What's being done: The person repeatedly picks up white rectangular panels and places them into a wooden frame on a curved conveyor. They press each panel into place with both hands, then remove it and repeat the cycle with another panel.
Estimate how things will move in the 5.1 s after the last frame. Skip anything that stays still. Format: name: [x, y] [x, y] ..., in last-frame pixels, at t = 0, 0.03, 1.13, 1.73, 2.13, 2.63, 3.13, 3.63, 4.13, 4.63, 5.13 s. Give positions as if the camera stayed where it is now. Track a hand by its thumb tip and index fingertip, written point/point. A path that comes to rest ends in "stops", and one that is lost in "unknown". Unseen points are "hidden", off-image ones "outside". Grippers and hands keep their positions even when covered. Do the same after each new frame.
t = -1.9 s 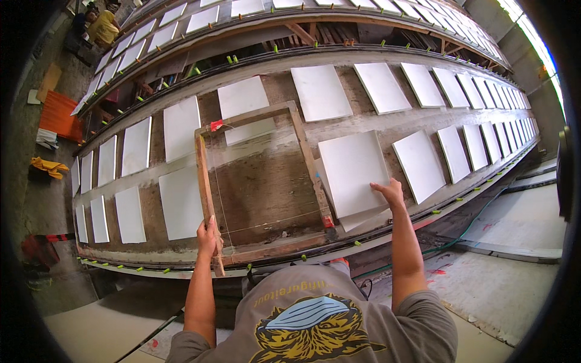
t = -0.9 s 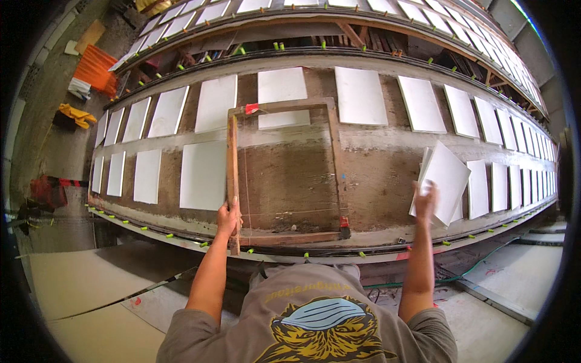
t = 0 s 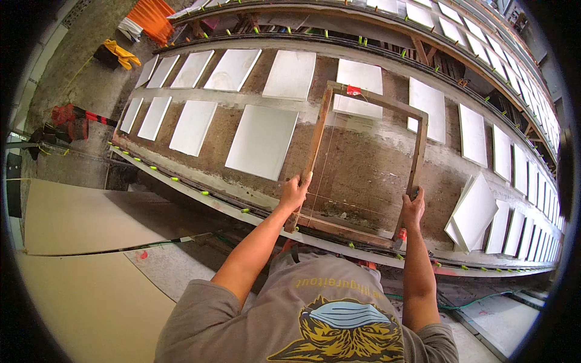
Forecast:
white rectangular panel: [475, 211] [475, 211] [472, 207] [458, 172] [406, 163] [395, 171] [364, 166] [358, 166] stops
left hand: [310, 175]/[305, 184] [310, 175]/[305, 183] [300, 176]/[289, 183] [302, 193]/[296, 181] [307, 194]/[298, 180] [304, 197]/[297, 183] [306, 196]/[299, 184] [307, 197]/[299, 184] [307, 198]/[300, 184] [306, 198]/[301, 185] [320, 195]/[313, 174]
right hand: [404, 195]/[417, 186] [405, 195]/[418, 185] [461, 222]/[479, 240] [464, 195]/[466, 198] [418, 182]/[421, 187] [409, 184]/[411, 192] [378, 179]/[392, 184] [372, 180]/[387, 184] [368, 182]/[390, 180] stops

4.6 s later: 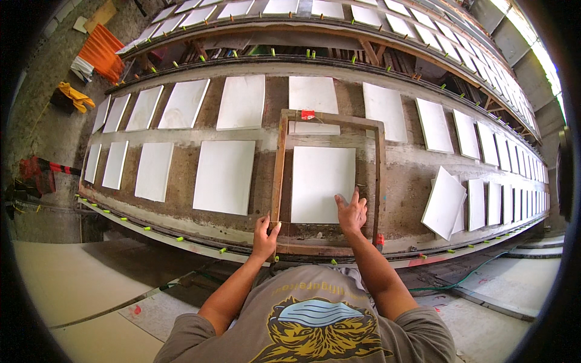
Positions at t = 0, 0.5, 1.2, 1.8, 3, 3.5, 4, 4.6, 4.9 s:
left hand: [279, 225]/[270, 213] [292, 220]/[281, 201] [304, 221]/[299, 188] [305, 223]/[299, 191] [305, 222]/[297, 190] [303, 221]/[299, 193] [301, 220]/[296, 192] [303, 220]/[299, 183] [304, 224]/[299, 186]
right hand: [337, 199]/[358, 189] [336, 199]/[361, 188] [310, 180]/[317, 156] [304, 166]/[305, 148] [279, 182]/[270, 168] [320, 185]/[321, 163] [313, 201]/[314, 176] [323, 183]/[330, 157] [291, 173]/[285, 158]

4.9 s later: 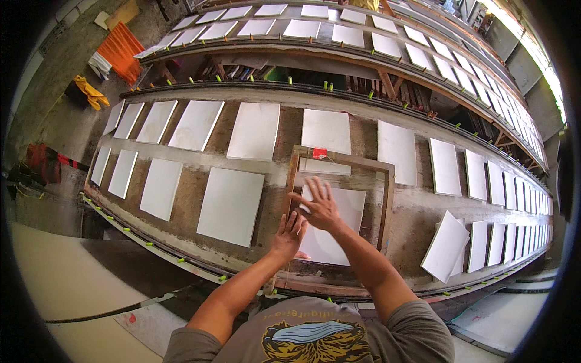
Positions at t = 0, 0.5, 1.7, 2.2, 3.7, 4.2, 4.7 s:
wooden frame with red tape: [336, 222] [336, 222] [336, 222] [336, 222] [364, 227] [366, 231] [369, 227]
left hand: [305, 258]/[304, 222] [306, 257]/[305, 221] [304, 254]/[304, 218] [306, 249]/[298, 216] [317, 243]/[305, 233] [323, 245]/[311, 236] [324, 244]/[312, 234]
right hand: [297, 209]/[293, 193] [331, 204]/[345, 183] unknown

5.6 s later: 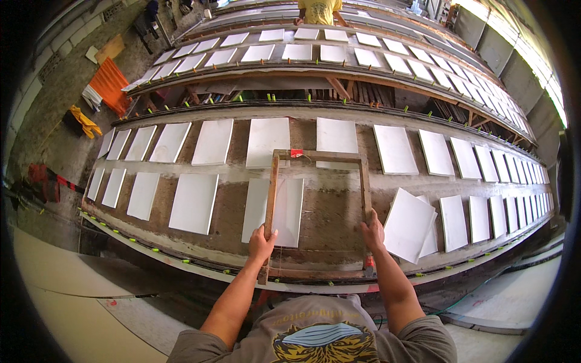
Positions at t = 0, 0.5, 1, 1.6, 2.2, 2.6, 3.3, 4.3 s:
wooden frame with red tape: [319, 215] [331, 206] [343, 218] [342, 223] [339, 220] [339, 220] [344, 221] [359, 215]
white rectangular panel: [409, 225] [409, 225] [409, 225] [409, 225] [407, 223] [412, 224] [454, 214] [454, 214]
white rectangular panel: [428, 238] [428, 238] [428, 238] [428, 238] [417, 230] [421, 229] [443, 225] [443, 225]
left hand: [275, 231]/[265, 224] [285, 224]/[274, 220] [300, 233]/[291, 231] [295, 233]/[286, 235] [291, 232]/[283, 235] [288, 234]/[282, 237] [299, 235]/[293, 235] [324, 235]/[312, 234]
right hand: [362, 225]/[373, 208] [381, 214]/[391, 199] [386, 228]/[397, 216] [415, 231]/[431, 234] [417, 233]/[426, 236] [422, 233]/[431, 234] [387, 228]/[392, 222] [401, 226]/[406, 211]

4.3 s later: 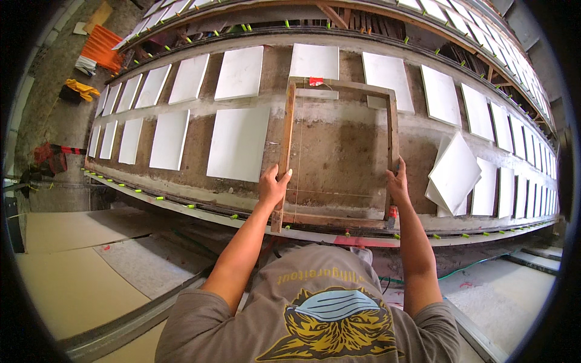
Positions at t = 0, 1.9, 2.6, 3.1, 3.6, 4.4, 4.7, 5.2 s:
white rectangular panel: [454, 172] [454, 172] [454, 172] [454, 172] [454, 172] [451, 171] [455, 158] [349, 148]
left hand: [291, 171]/[282, 169] [289, 172]/[279, 167] [291, 181]/[280, 168] [290, 180]/[277, 168] [289, 171]/[278, 163] [283, 168]/[270, 161] [285, 169]/[271, 160] [292, 172]/[279, 160]
right hand: [388, 171]/[397, 155] [389, 175]/[401, 158] [389, 174]/[400, 156] [388, 177]/[401, 159] [387, 176]/[400, 159] [443, 189]/[460, 206] [459, 179]/[474, 184] [364, 167]/[384, 151]

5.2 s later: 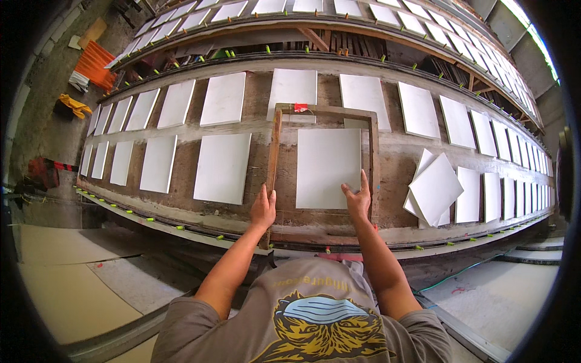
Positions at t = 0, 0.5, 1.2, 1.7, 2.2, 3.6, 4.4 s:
white rectangular panel: [329, 169] [320, 172] stops
right hand: [343, 186]/[363, 170] [333, 188]/[353, 172] [333, 190]/[353, 175] [331, 192]/[352, 178] [330, 193]/[353, 179] [289, 182]/[295, 162] [307, 150]/[316, 131]

